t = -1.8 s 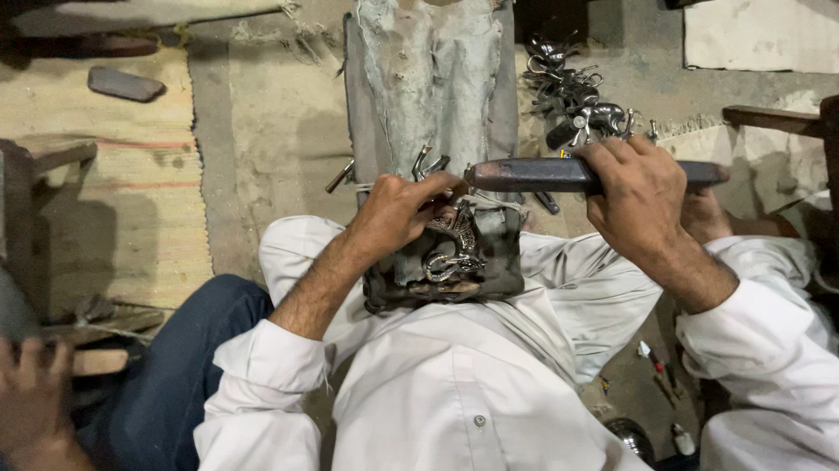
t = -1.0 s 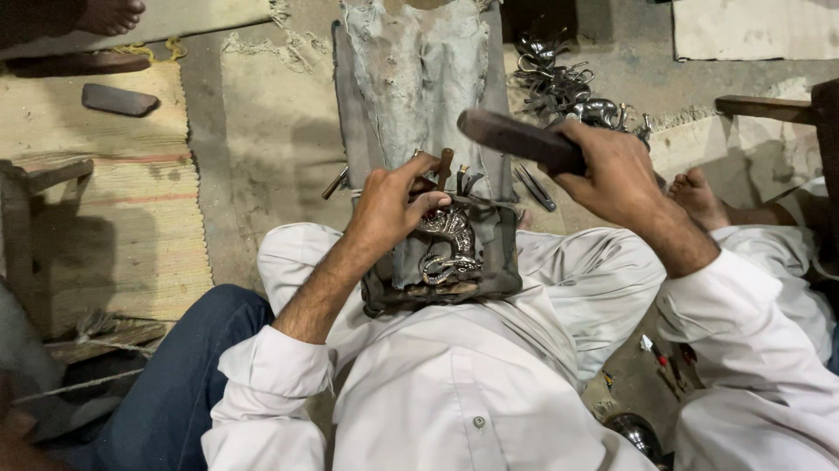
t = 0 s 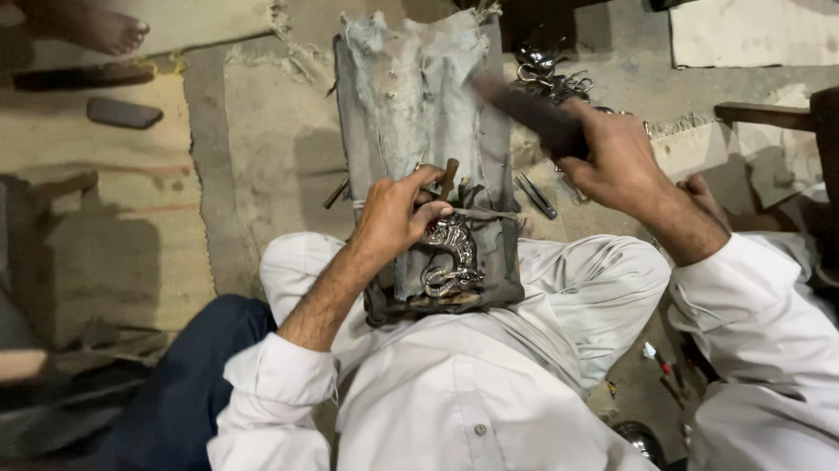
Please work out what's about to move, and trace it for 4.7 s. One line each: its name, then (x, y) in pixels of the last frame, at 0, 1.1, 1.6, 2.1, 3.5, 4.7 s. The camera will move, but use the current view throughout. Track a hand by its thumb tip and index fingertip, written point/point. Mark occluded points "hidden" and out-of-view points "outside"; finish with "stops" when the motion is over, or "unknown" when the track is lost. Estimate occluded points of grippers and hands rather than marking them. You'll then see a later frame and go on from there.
long dark wooden striking stick: (557, 128) (543, 173) (529, 139) (540, 121) (554, 130) (515, 105)
small brown chisel: (443, 187) (406, 223) (402, 234) (403, 229) (404, 229) (406, 216)
left hand: (447, 209)/(440, 178) (432, 226)/(418, 213) (431, 227)/(416, 213) (430, 226)/(411, 216) (423, 228)/(410, 212) (429, 220)/(412, 218)
right hand: (564, 166)/(558, 132) (542, 197)/(533, 156) (507, 139)/(489, 128) (499, 129)/(504, 112) (529, 138)/(511, 120) (477, 116)/(472, 97)

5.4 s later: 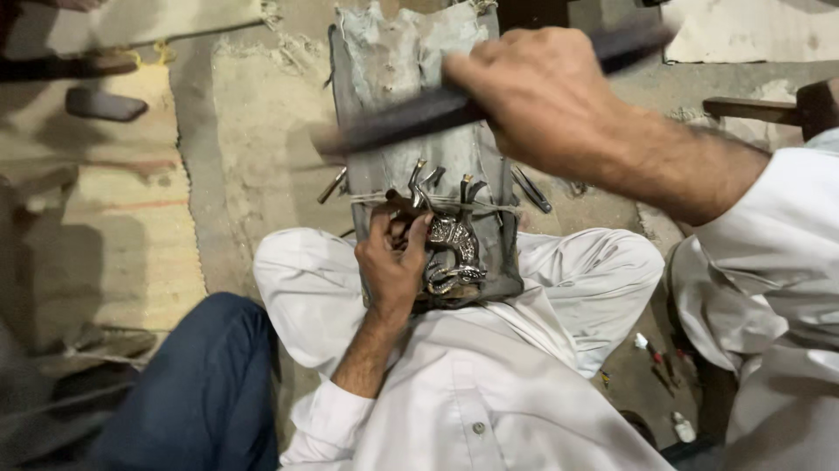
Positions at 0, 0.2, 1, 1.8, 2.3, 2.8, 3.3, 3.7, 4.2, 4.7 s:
long dark wooden striking stick: (496, 89) (522, 84) (541, 165) (558, 135) (557, 135) (561, 129) (541, 148) (549, 141) (567, 153) (556, 140)
small brown chisel: (400, 209) (398, 208) (422, 187) (425, 187) (430, 188) (429, 189) (436, 184) (441, 183) (444, 184) (447, 187)
left hand: (424, 214)/(409, 204) (428, 213)/(409, 210) (433, 206)/(421, 172) (434, 208)/(419, 172) (440, 204)/(426, 168) (437, 206)/(424, 171) (444, 204)/(437, 164) (439, 198)/(443, 167) (442, 204)/(446, 170) (442, 207)/(445, 172)
right hand: (485, 96)/(474, 77) (473, 98)/(481, 79) (533, 198)/(532, 162) (559, 150)/(538, 124) (557, 150)/(536, 117) (561, 139)/(540, 112) (545, 173)/(537, 132) (553, 164)/(553, 128) (564, 169)/(549, 126) (562, 170)/(558, 134)

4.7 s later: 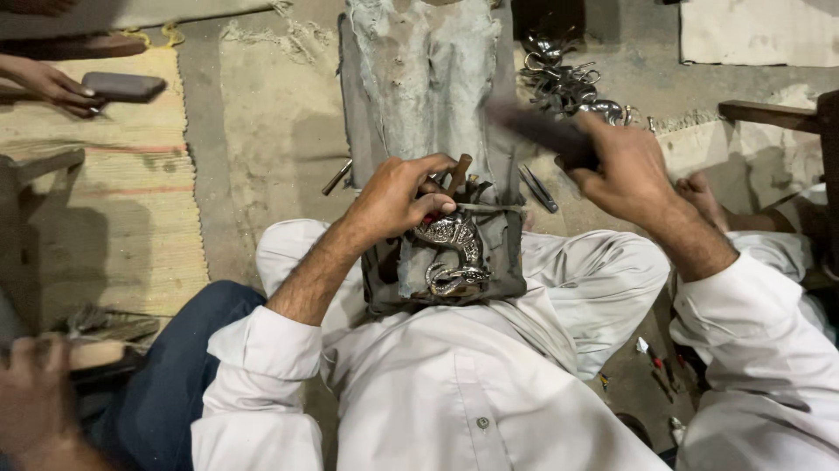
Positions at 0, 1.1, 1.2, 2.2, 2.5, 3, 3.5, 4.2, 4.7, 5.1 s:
long dark wooden striking stick: (566, 140) (552, 172) (553, 179) (580, 169) (575, 195) (579, 205) (547, 238) (543, 199) (568, 162) (564, 139)
small brown chisel: (454, 183) (451, 176) (458, 185) (466, 193) (469, 194) (462, 183) (465, 198) (450, 179) stops
left hand: (448, 203)/(453, 168) (454, 199)/(462, 160) (457, 208)/(466, 169) (461, 215)/(475, 181) (460, 217)/(478, 181) (456, 200)/(473, 165) (456, 221)/(480, 188) (451, 200)/(452, 164) (448, 201)/(448, 165) (456, 201)/(458, 163)
right hand: (572, 171)/(569, 134) (552, 204)/(551, 172) (547, 209)/(550, 182) (568, 200)/(582, 171) (569, 208)/(571, 176) (574, 221)/(570, 189) (530, 258)/(541, 235) (528, 226)/(539, 197) (558, 181)/(552, 140) (553, 173)/(557, 140)

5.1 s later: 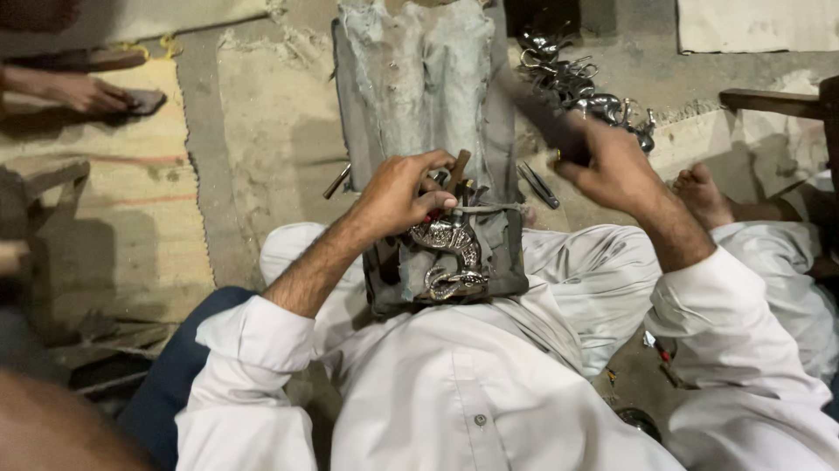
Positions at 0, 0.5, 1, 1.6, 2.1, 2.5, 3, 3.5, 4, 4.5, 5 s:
long dark wooden striking stick: (564, 135) (573, 164) (575, 172) (572, 156) (557, 184) (492, 250) (496, 217) (504, 201) (522, 234) (537, 215) (567, 164)
small brown chisel: (454, 179) (456, 181) (460, 186) (453, 187) (421, 160) (380, 198) (382, 182) (372, 168) (396, 176) (458, 180) (463, 182)
left hand: (458, 200)/(458, 162) (455, 204)/(458, 170) (453, 207)/(460, 171) (452, 209)/(456, 173) (430, 185)/(424, 155) (414, 241)/(393, 183) (418, 234)/(398, 165) (405, 193)/(380, 147) (407, 193)/(398, 162) (459, 202)/(457, 165) (463, 204)/(464, 169)
right hand: (554, 169)/(558, 135) (557, 180)/(556, 146) (569, 189)/(564, 155) (563, 178)/(576, 150) (554, 205)/(562, 179) (462, 286)/(495, 203) (462, 259)/(487, 195) (469, 233)/(493, 179) (497, 244)/(502, 229) (513, 236)/(515, 211) (566, 192)/(569, 153)

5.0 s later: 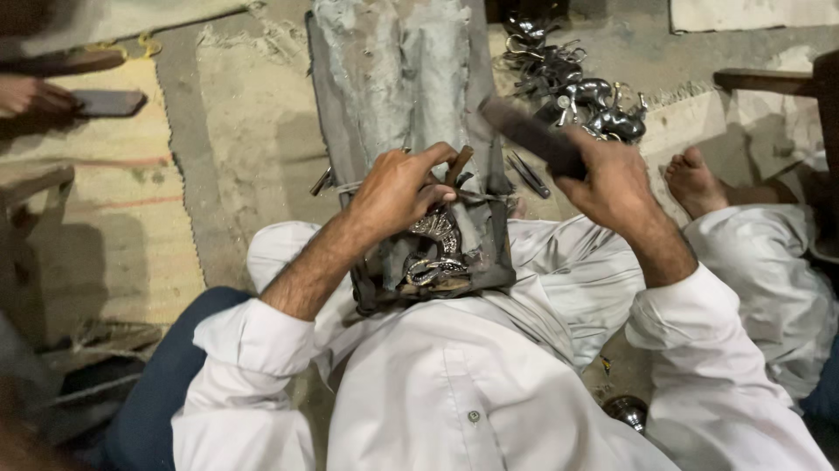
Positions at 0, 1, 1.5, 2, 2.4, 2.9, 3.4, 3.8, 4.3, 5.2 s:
long dark wooden striking stick: (557, 150) (572, 152) (565, 178) (565, 177) (566, 183) (568, 178) (575, 208) (567, 181) (584, 195) (603, 194)
small brown chisel: (452, 173) (457, 178) (453, 178) (460, 185) (461, 185) (463, 187) (451, 189) (460, 205) stops
left hand: (453, 195)/(453, 159) (458, 202)/(462, 164) (456, 202)/(454, 164) (460, 209)/(456, 173) (462, 206)/(463, 170) (463, 209)/(466, 170) (454, 213)/(456, 176) (457, 226)/(463, 192) (456, 222)/(459, 191) (455, 229)/(461, 196)
right hand: (557, 179)/(559, 140) (557, 183)/(563, 151) (564, 196)/(559, 162) (555, 187)/(556, 157) (561, 196)/(560, 163) (557, 194)/(564, 166) (566, 217)/(558, 189) (541, 201)/(555, 183) (554, 208)/(566, 181) (565, 211)/(579, 187)

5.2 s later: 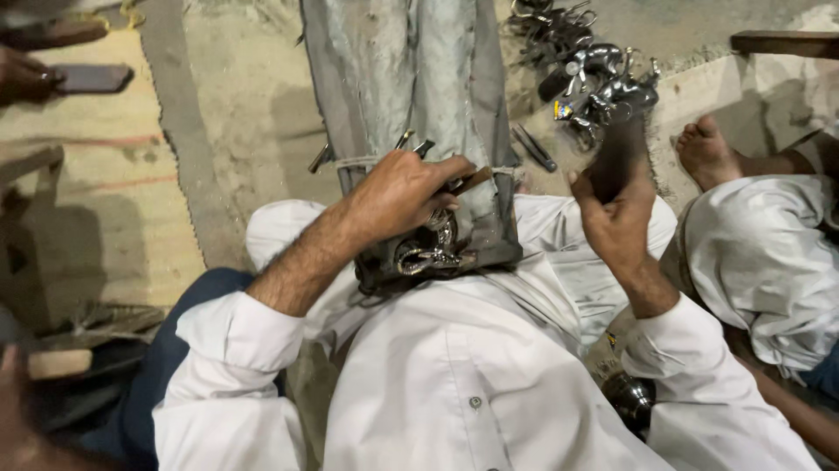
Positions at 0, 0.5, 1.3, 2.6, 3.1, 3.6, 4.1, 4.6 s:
long dark wooden striking stick: (611, 167) (463, 258) (534, 197) (579, 168) (573, 185) (534, 211) (552, 221) (584, 215)
small brown chisel: (465, 183) (402, 139) (449, 168) (458, 172) (459, 176) (460, 186) stops
left hand: (458, 206)/(464, 172) (414, 164)/(407, 129) (450, 190)/(452, 153) (455, 193)/(457, 160) (451, 200)/(459, 163) (449, 202)/(469, 179) (449, 197)/(460, 179) (436, 187)/(468, 176)
right hand: (571, 186)/(586, 160) (441, 277)/(463, 241) (510, 218)/(520, 189) (554, 177)/(575, 155) (569, 194)/(566, 170) (516, 233)/(532, 204) (551, 232)/(553, 201) (558, 214)/(580, 202)

